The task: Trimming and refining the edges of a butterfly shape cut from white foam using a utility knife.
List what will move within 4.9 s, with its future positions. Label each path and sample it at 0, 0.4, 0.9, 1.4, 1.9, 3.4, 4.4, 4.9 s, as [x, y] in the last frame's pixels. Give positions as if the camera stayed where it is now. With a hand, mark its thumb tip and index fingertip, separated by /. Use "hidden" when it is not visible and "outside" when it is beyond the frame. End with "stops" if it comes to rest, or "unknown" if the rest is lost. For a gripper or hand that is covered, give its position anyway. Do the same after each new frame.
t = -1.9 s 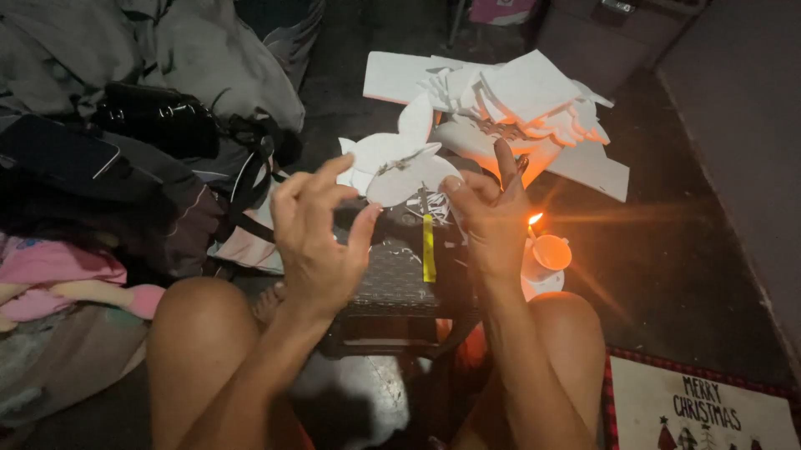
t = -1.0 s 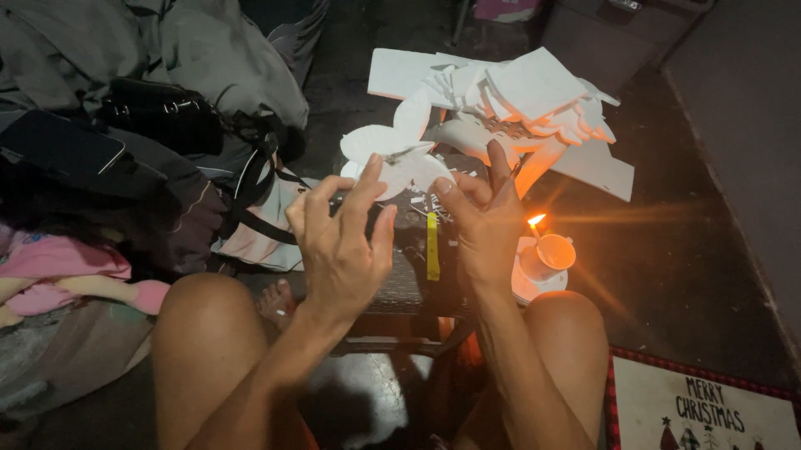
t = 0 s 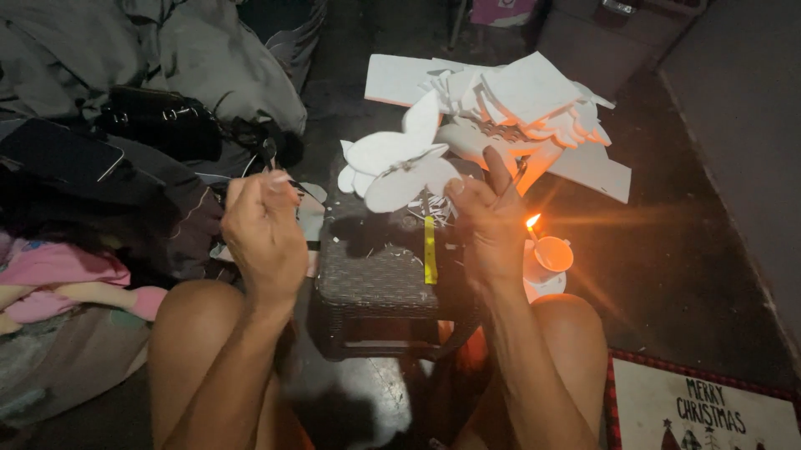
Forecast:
large white foam butterfly: [407, 162] [393, 167] [399, 167] [422, 163] [449, 202] [425, 159] [417, 169] [360, 163]
short glue stick with blackened tip: [519, 170] [510, 170] [515, 172] [518, 169] [507, 174] hidden [480, 182] [566, 198]
left hand: [277, 175]/[298, 208] [386, 204]/[368, 207] [390, 209]/[387, 195] [338, 193]/[336, 183] [387, 208]/[428, 266] [361, 220]/[363, 211] [393, 201]/[401, 199] [340, 190]/[332, 184]
right hand: [456, 186]/[493, 155] [441, 187]/[489, 151] [445, 187]/[495, 154] [467, 187]/[489, 154] [463, 212]/[468, 159] [442, 183]/[460, 171] [431, 188]/[453, 206] [570, 192]/[563, 208]

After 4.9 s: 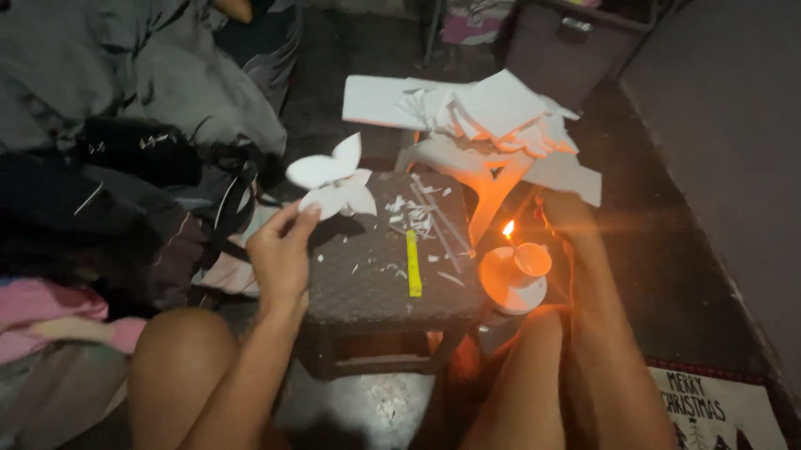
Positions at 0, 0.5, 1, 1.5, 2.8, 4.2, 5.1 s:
large white foam butterfly: [335, 181] [350, 175] [352, 177] [346, 177] [351, 179] [353, 182] [359, 186]
short glue stick with blackened tip: [539, 204] [517, 224] [526, 228] [521, 231] [526, 230] [373, 193] [378, 195]
left hand: [317, 209]/[309, 203] [329, 210]/[323, 206] [332, 210]/[327, 205] [328, 211]/[324, 203] [331, 210]/[330, 203] [332, 212]/[328, 203] [337, 214]/[333, 206]
right hand: [543, 198]/[537, 214] [524, 238]/[525, 231] [524, 236]/[525, 229] [529, 237]/[527, 230] [539, 239]/[537, 229] [398, 203]/[388, 206] [393, 202]/[392, 200]

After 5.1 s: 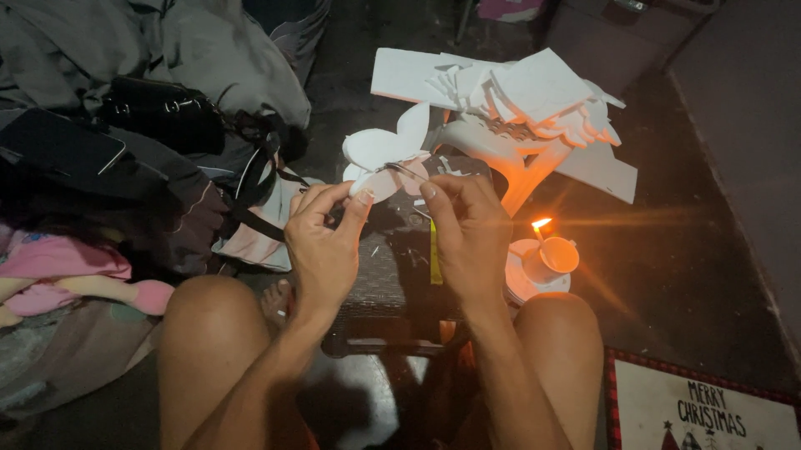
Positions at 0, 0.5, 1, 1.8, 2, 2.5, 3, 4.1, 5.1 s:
large white foam butterfly: [392, 165] [393, 166] [391, 163] [389, 164] [390, 164] [391, 164] [393, 165] [400, 179] [384, 166]
short glue stick with blackened tip: [412, 176] [419, 176] [412, 183] [393, 190] [392, 189] [398, 185] [400, 185] [421, 193] [451, 176]
right hand: [428, 184]/[426, 182] [426, 185]/[437, 181] [415, 197]/[420, 194] [396, 207]/[402, 200] [396, 204]/[403, 196] [405, 202]/[409, 196] [414, 200]/[407, 198] [438, 197]/[443, 204] [458, 183]/[448, 215]

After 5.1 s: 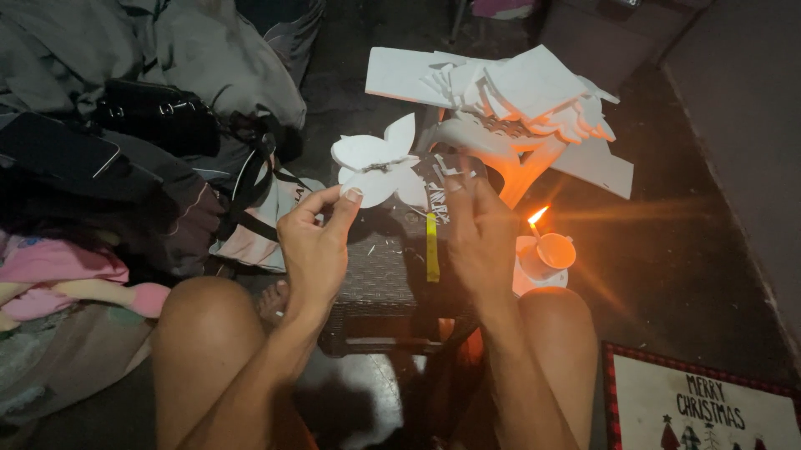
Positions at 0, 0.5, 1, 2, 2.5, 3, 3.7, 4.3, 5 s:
large white foam butterfly: [379, 165] [374, 159] [381, 163] [389, 174] [404, 181] [387, 169] [381, 165] [387, 174] [340, 150]
short glue stick with blackened tip: [446, 174] [412, 185] [406, 182] [403, 252] [411, 239] [516, 202] [498, 171] [447, 177] [420, 214]
left hand: [358, 198]/[356, 192] [353, 193]/[347, 189] [361, 195]/[358, 193] [369, 201]/[367, 201] [384, 203]/[380, 199] [363, 199]/[362, 192] [353, 194]/[354, 189] [355, 199]/[356, 197] [310, 175]/[318, 179]
right hand: [452, 180]/[444, 213] [432, 196]/[422, 199] [419, 196]/[414, 195] [424, 225]/[401, 190] [439, 213]/[423, 171] [529, 171]/[517, 194] [523, 171]/[476, 201] [449, 203]/[449, 193] [435, 222]/[433, 214]

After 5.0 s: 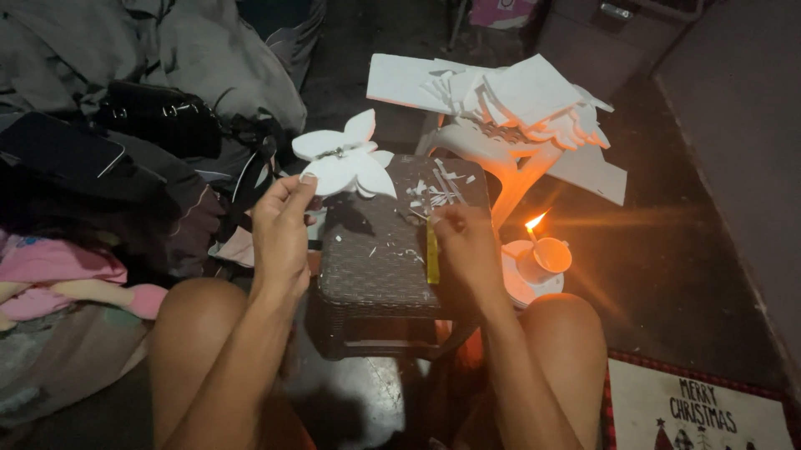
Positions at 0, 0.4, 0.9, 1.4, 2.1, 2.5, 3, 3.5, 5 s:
large white foam butterfly: [342, 153] [338, 149] [331, 147] [347, 154] [376, 176] [400, 179] [427, 171] [377, 182] [358, 180]
short glue stick with blackened tip: [421, 216] [373, 234] [348, 221] [377, 226] stops
yellow utility knife: [432, 252] [432, 252] [432, 252] [432, 252] [457, 215] [464, 208] [479, 207] [444, 214] [399, 200]
left hand: [312, 177]/[320, 181] [309, 177]/[315, 180] [305, 176]/[311, 182] [321, 177]/[328, 179] [345, 190]/[349, 197] [361, 199]/[367, 192] [337, 196]/[350, 233] [378, 207]/[373, 222] [362, 201]/[359, 234]
right hand: [434, 224]/[432, 216] [384, 250]/[382, 244] [353, 226]/[349, 226] [418, 223]/[441, 244] [451, 204]/[444, 198] [419, 206]/[424, 207] [442, 201]/[445, 206] [415, 202]/[417, 225] [386, 212]/[398, 196]

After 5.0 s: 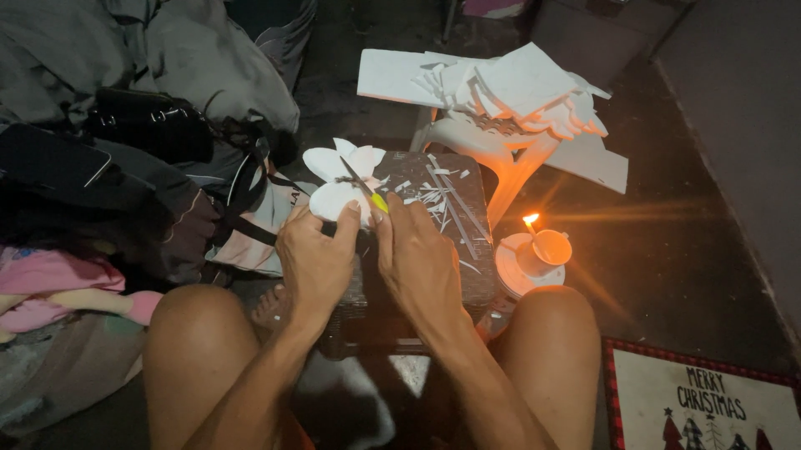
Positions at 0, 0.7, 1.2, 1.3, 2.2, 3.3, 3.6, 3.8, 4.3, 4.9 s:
large white foam butterfly: [347, 181] [347, 180] [341, 177] [343, 178] [321, 168] [345, 172] [357, 173] [371, 174] [323, 145] [323, 144]
yellow utility knife: [379, 202] [384, 199] [388, 202] [386, 200] [401, 201] [447, 201] [447, 194] [450, 195] [418, 216] [459, 248]
left hand: [352, 202]/[350, 236] [357, 201]/[351, 229] [347, 202]/[342, 228] [350, 202]/[345, 228] [334, 188]/[329, 208] [356, 199]/[350, 186] [367, 199]/[362, 190] [370, 208]/[364, 199] [318, 178]/[322, 172] [330, 186]/[325, 185]
right hand: [376, 213]/[388, 195] [383, 210]/[391, 191] [386, 213]/[395, 197] [385, 209]/[392, 194] [399, 210]/[405, 194] [409, 207]/[422, 193] [407, 186]/[407, 184] [409, 191]/[413, 186] [414, 230]/[429, 228] [383, 204]/[379, 204]

